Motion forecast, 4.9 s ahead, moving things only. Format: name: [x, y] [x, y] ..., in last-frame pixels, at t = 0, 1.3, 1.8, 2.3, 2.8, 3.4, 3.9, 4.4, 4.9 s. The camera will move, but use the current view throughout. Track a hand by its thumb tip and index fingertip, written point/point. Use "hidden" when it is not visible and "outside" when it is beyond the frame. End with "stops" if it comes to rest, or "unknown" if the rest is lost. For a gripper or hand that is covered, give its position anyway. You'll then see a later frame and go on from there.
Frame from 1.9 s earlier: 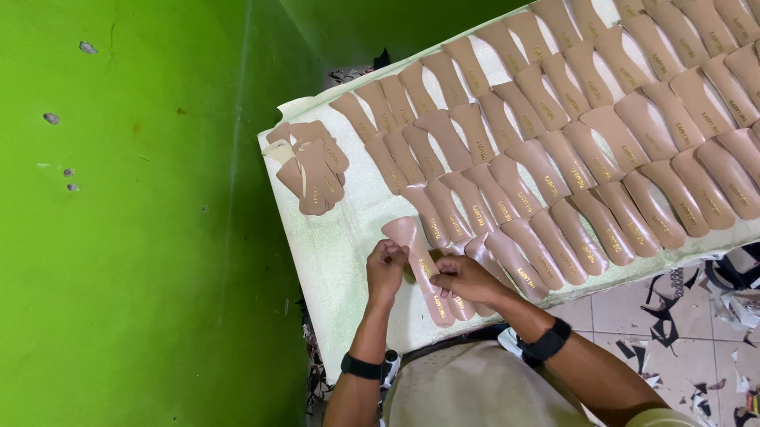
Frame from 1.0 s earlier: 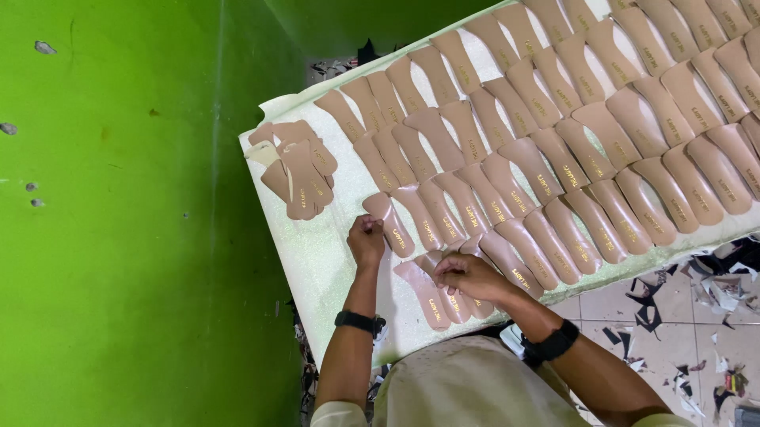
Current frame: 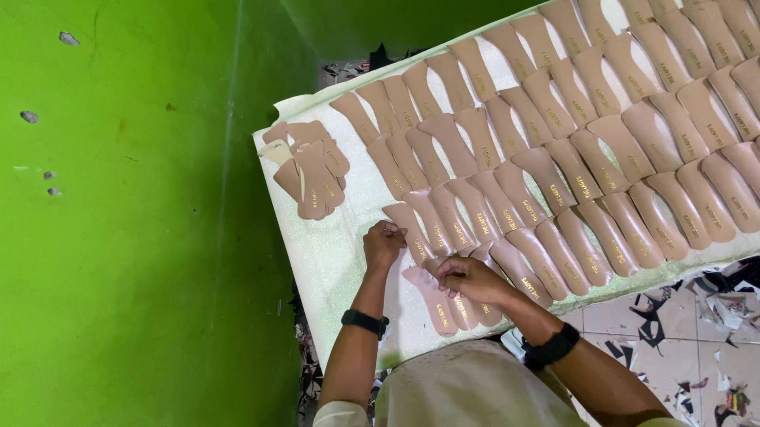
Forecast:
tan insole with gold lettering: [317, 178] [317, 178] [317, 178] [319, 192] [309, 228] [361, 300] [445, 280] [470, 257] [452, 245]
left hand: [404, 229]/[398, 232] [323, 292]/[318, 291] [331, 338]/[321, 318] [331, 336]/[328, 329] [298, 296]/[298, 293] [334, 262]/[338, 257] [416, 239]/[416, 233] [416, 221]/[423, 212] [338, 165]/[321, 154]
right hand: [444, 282]/[440, 279] [364, 243]/[363, 240] [337, 195]/[348, 182] [332, 208]/[348, 182] [332, 236]/[336, 229] [379, 298]/[381, 292] [445, 287]/[441, 287] [464, 262]/[451, 260] [456, 251]/[448, 246]

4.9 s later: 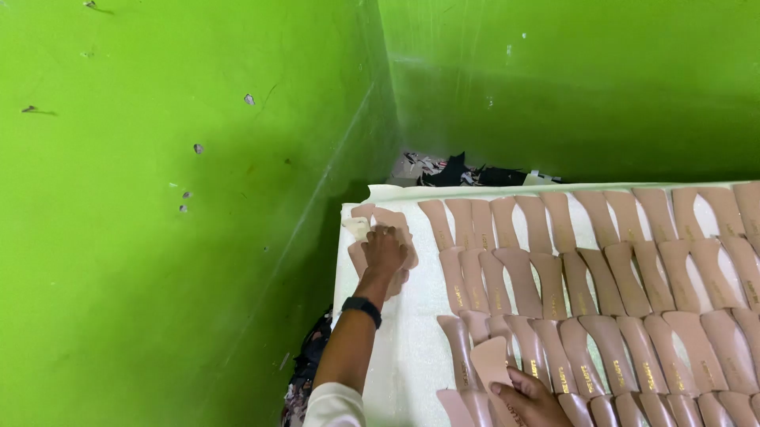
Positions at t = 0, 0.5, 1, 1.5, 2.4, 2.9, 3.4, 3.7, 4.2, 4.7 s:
tan insole with gold lettering: [496, 377] [490, 363] [453, 354] [438, 373] [380, 373] [387, 359] [399, 334] [404, 299] [407, 238] [414, 228]
pile of tan insoles: [380, 249] [380, 252] [375, 305] [377, 384] stops
left hand: [403, 248]/[391, 232] [404, 240]/[387, 215] [397, 294]/[383, 262] [399, 381]/[388, 341] [374, 339]/[377, 342] [393, 349]/[392, 345] [400, 335]/[391, 315] [401, 300]/[388, 273] [402, 244]/[398, 232] [406, 237]/[404, 223]
right hand: [496, 384]/[487, 371] [494, 376]/[490, 364] [455, 354]/[453, 348] [441, 368]/[438, 358] [407, 398]/[409, 403] [409, 389]/[413, 390] [419, 369]/[422, 369] [423, 340]/[421, 333] [414, 304]/[420, 286] [407, 272]/[420, 258]

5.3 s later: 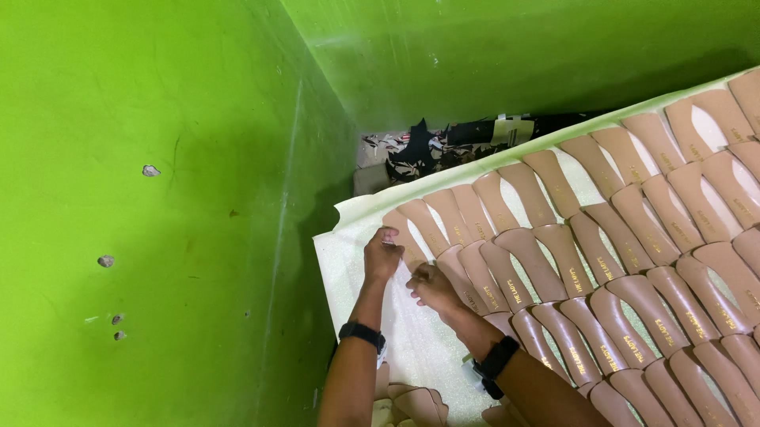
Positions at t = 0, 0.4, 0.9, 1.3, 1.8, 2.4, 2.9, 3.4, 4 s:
tan insole with gold lettering: outside outside outside outside outside outside [413, 424] [411, 414] [412, 413]
left hand: [401, 248]/[396, 234] [402, 248]/[400, 233] [401, 248]/[402, 233] [404, 250]/[404, 234] [399, 247]/[391, 237] [353, 415]/[343, 402] outside outside outside/[380, 424]
right hand: [408, 284]/[411, 279] [410, 284]/[413, 280] [410, 287]/[413, 278] [409, 286]/[414, 279] [410, 285]/[417, 266] [419, 390]/[417, 369] outside/[393, 402] outside/[400, 398] outside/[400, 406]

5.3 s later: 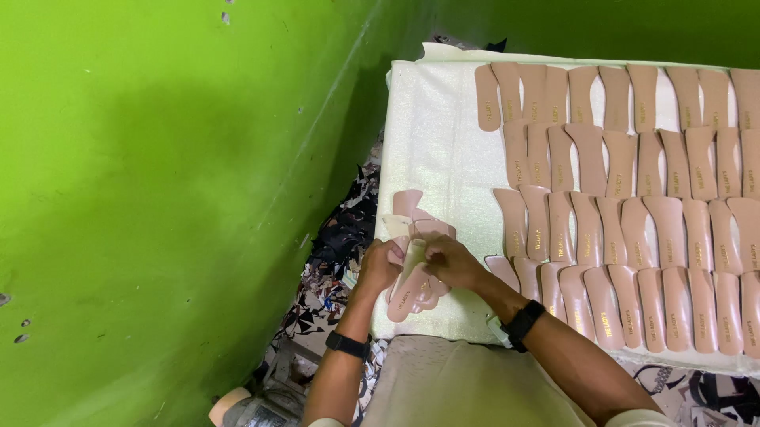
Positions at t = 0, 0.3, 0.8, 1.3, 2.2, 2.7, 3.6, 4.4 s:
tan insole with gold lettering: [410, 287] [418, 281] [482, 271] [490, 278] [490, 189] [488, 169] [484, 156] [491, 156]
left hand: [399, 269]/[399, 256] [398, 268]/[397, 256] [404, 268]/[397, 257] [471, 256]/[462, 250] [484, 168]/[476, 178] [480, 159]/[478, 161] [481, 147]/[477, 148] [482, 144]/[469, 150]
right hand: [426, 269]/[433, 262] [434, 261]/[442, 258] [481, 230]/[479, 225] [494, 236]/[492, 228] [493, 237]/[489, 235] [496, 205]/[488, 212] [477, 191]/[472, 189] [480, 192]/[473, 192]

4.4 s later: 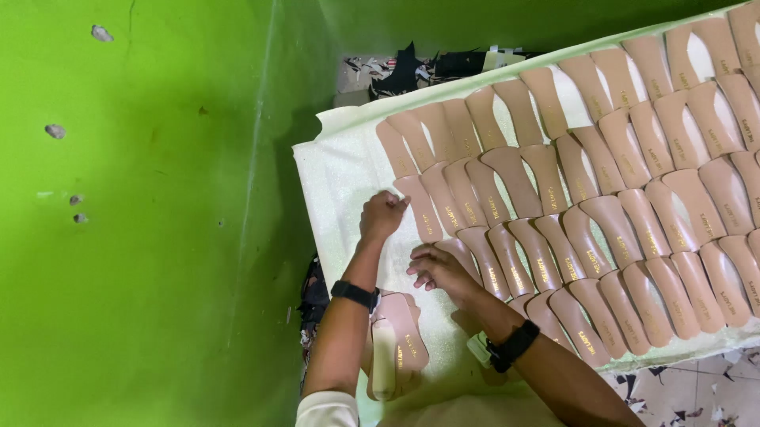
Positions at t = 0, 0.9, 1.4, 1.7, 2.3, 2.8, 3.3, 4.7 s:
tan insole with gold lettering: [406, 331] [404, 327] [404, 334] [409, 340] [437, 337] [429, 339] [419, 276] [437, 260]
left hand: [407, 201]/[397, 209] [382, 356]/[372, 348] [385, 357]/[375, 348] [391, 355]/[379, 343] [369, 331]/[367, 330] [412, 332]/[415, 329] [410, 267]/[407, 271] [430, 255]/[425, 257]
right hand: [416, 263]/[412, 259] [400, 337]/[396, 297] [403, 317]/[404, 310] [413, 322]/[412, 319] [431, 307]/[426, 304] [421, 309]/[419, 292] [440, 330]/[438, 303] [442, 319]/[441, 298]

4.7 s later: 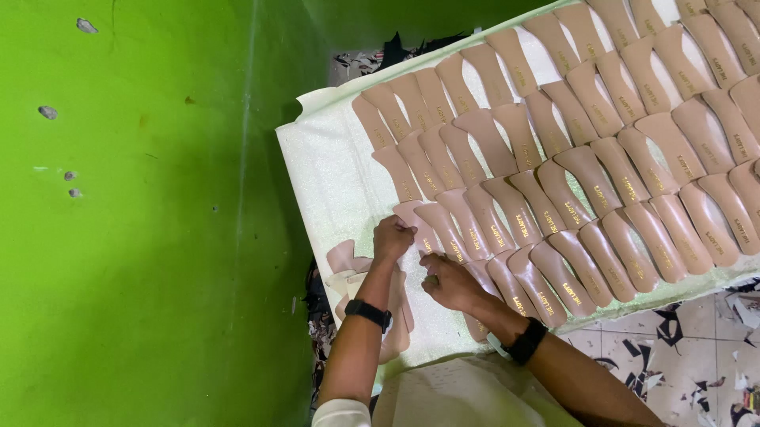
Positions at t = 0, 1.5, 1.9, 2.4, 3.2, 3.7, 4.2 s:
tan insole with gold lettering: hidden [365, 306] [371, 309] [365, 317] [371, 302] [419, 304] [446, 317]
left hand: [414, 229]/[410, 231] [367, 325]/[351, 314] [364, 326]/[355, 324] [362, 313]/[352, 305] [350, 273]/[350, 269] [397, 294]/[389, 276] [438, 314]/[411, 281]
right hand: [425, 283]/[424, 265] [374, 295]/[367, 272] [365, 295]/[368, 284] [370, 295]/[358, 287] [383, 324]/[378, 320] [438, 327]/[438, 323] [463, 343]/[465, 341]

